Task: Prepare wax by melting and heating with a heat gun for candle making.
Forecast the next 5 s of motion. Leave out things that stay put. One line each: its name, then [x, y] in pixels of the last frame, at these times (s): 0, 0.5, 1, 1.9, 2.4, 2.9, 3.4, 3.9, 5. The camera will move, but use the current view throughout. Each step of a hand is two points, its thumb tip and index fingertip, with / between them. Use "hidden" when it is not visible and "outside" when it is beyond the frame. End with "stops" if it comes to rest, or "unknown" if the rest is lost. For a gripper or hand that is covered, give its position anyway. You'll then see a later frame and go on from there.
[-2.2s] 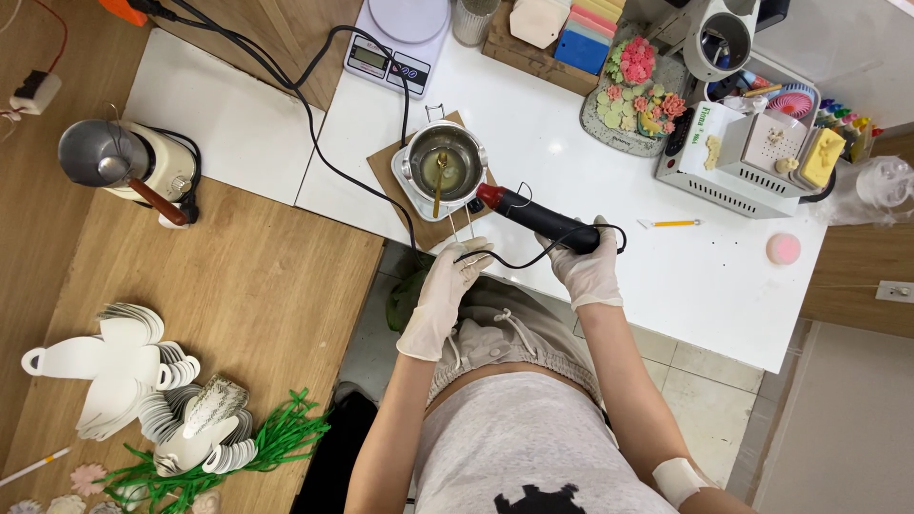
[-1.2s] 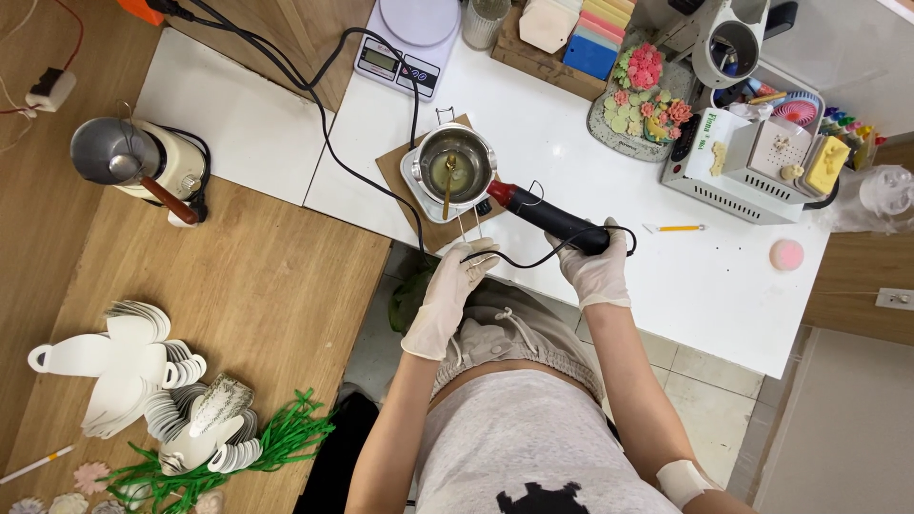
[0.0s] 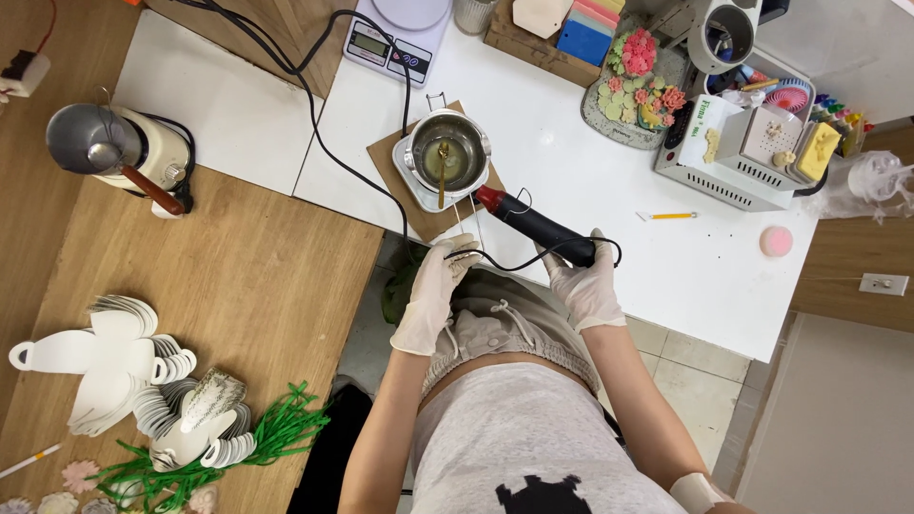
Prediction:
black heat gun with red nozzle: [538, 227] [532, 229] [533, 226] [529, 232] [502, 254] [491, 258] stops
right hand: [598, 231]/[567, 237] [590, 241]/[556, 242] [595, 237]/[564, 241] [556, 252]/[561, 229] [497, 286]/[507, 255] [482, 300]/[481, 270] [485, 301]/[483, 271] [489, 305]/[480, 278] [481, 308]/[477, 277]

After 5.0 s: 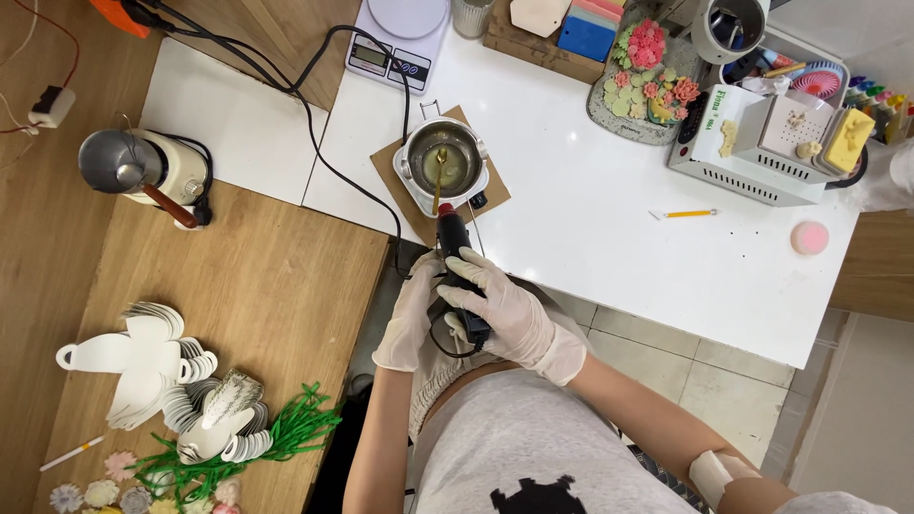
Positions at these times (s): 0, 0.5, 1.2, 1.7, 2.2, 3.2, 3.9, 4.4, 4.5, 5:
black heat gun with red nozzle: [461, 271] [469, 267] [495, 261] [489, 263] [509, 281] [566, 161] [540, 127] [534, 126] [529, 124] [530, 117]
left hand: [431, 266]/[442, 254] [439, 264]/[453, 258] [444, 258]/[454, 246] [445, 265]/[451, 251] [448, 268]/[457, 255] [446, 253]/[469, 237] [426, 251]/[441, 231] [435, 239]/[446, 225] stops
right hand: [453, 320]/[443, 289] [463, 320]/[450, 287] [484, 302]/[477, 277] [489, 312]/[480, 285] [516, 304]/[505, 288] [579, 154]/[600, 138] [563, 97]/[582, 93] [556, 95]/[570, 95] [554, 94]/[568, 93] [553, 88]/[569, 84]

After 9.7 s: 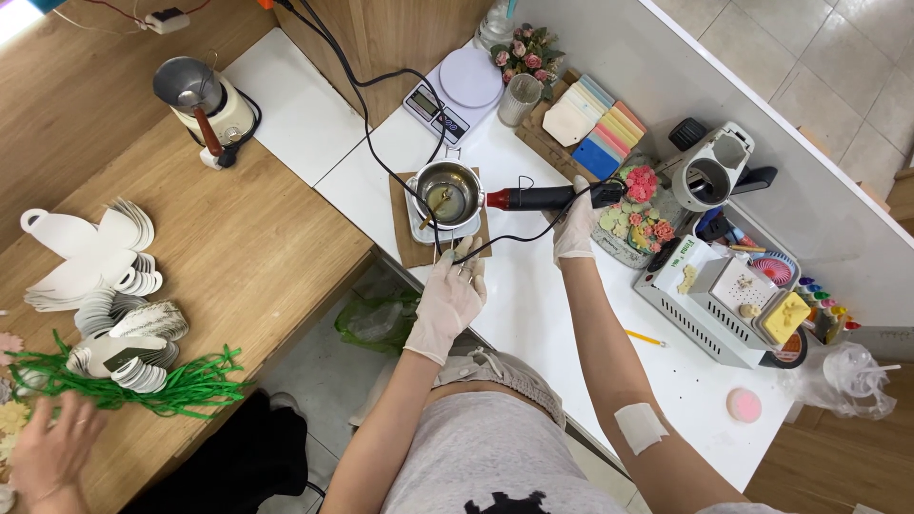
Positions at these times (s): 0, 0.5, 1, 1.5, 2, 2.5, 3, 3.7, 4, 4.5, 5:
black heat gun with red nozzle: [553, 197] [553, 197] [553, 198] [553, 198] [550, 197] [549, 193] [556, 187] [552, 180] [555, 175] [548, 171] [564, 149]
right hand: [578, 178]/[588, 183] [579, 178]/[589, 182] [578, 179]/[592, 182] [580, 180]/[593, 185] [577, 179]/[594, 183] [577, 174]/[591, 178] [581, 166]/[598, 170] [568, 158]/[599, 152] [570, 156]/[596, 150] [547, 159]/[574, 145] [574, 125]/[612, 115]

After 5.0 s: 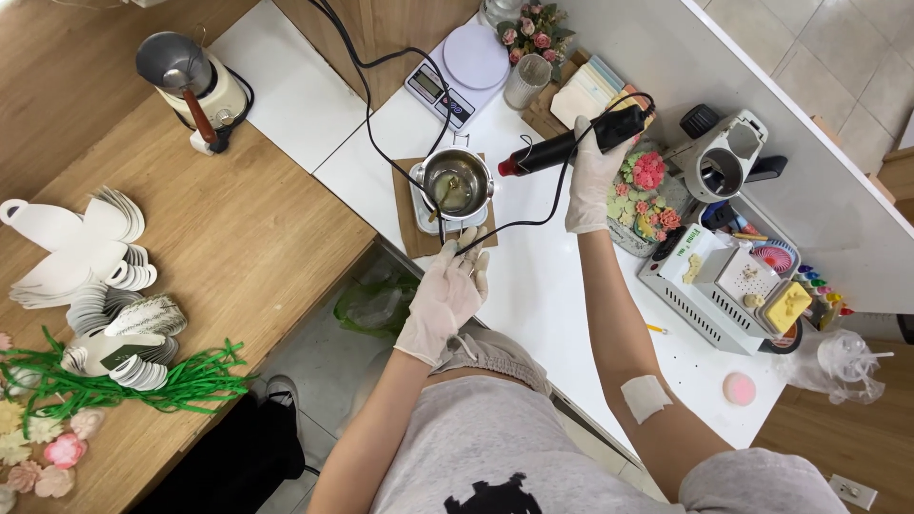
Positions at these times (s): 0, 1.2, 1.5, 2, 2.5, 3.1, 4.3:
black heat gun with red nozzle: [570, 146] [541, 113] [541, 110] [532, 101] [525, 96] [513, 85] [519, 84]
left hand: [449, 243]/[472, 233] [466, 217]/[483, 201] [461, 217]/[477, 204] [457, 220]/[472, 207] [457, 222]/[472, 210] [462, 219]/[476, 203] [459, 219]/[473, 203]
right hand: [582, 121]/[620, 111] [553, 77]/[596, 66] [557, 72]/[589, 60] [545, 58]/[576, 42] [538, 53]/[563, 42] [515, 45]/[556, 24] [532, 42]/[568, 28]

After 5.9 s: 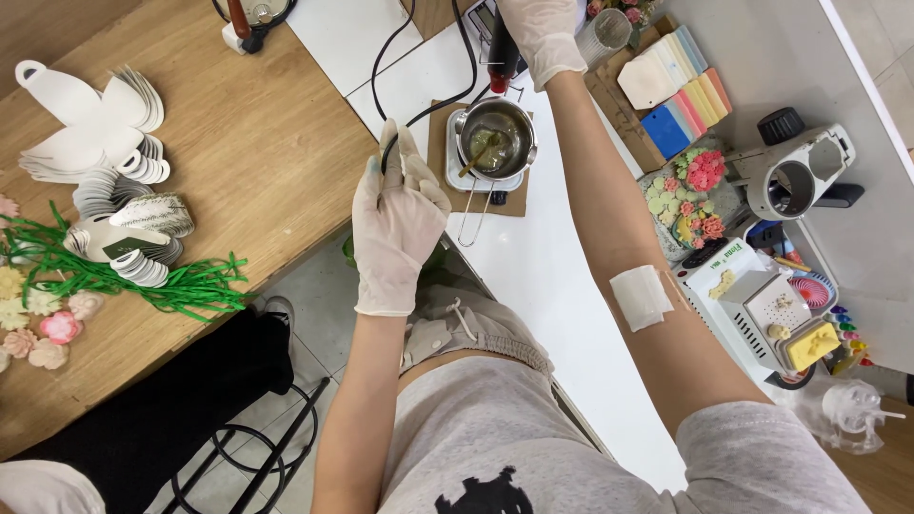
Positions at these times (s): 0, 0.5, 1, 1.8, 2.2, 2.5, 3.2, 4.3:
black heat gun with red nozzle: hidden hidden hidden [419, 67] [422, 66] [416, 75] [426, 73] [493, 35]
left hand: [372, 159]/[386, 124] [369, 159]/[382, 125] [320, 175]/[321, 142] [321, 190]/[322, 160] [320, 191]/[323, 160] [322, 189]/[326, 160] [321, 186]/[321, 157] [325, 155]/[337, 128]

